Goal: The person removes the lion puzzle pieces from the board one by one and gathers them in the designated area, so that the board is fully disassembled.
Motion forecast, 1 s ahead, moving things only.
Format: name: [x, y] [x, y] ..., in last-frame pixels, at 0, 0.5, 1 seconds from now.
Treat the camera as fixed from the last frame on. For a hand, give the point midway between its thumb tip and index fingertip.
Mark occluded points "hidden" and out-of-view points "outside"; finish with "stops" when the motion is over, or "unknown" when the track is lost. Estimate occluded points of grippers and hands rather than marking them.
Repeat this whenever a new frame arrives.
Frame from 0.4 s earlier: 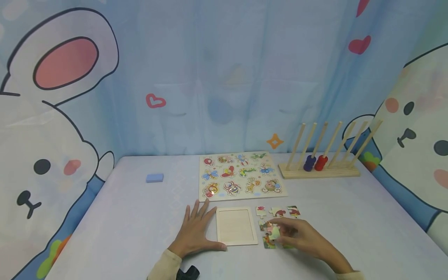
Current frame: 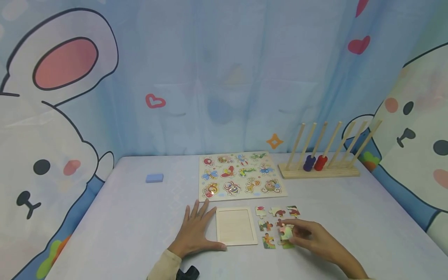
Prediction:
green lion jigsaw puzzle piece: [286, 233] [298, 236] hidden
right hand: [294, 228] [306, 231] unknown

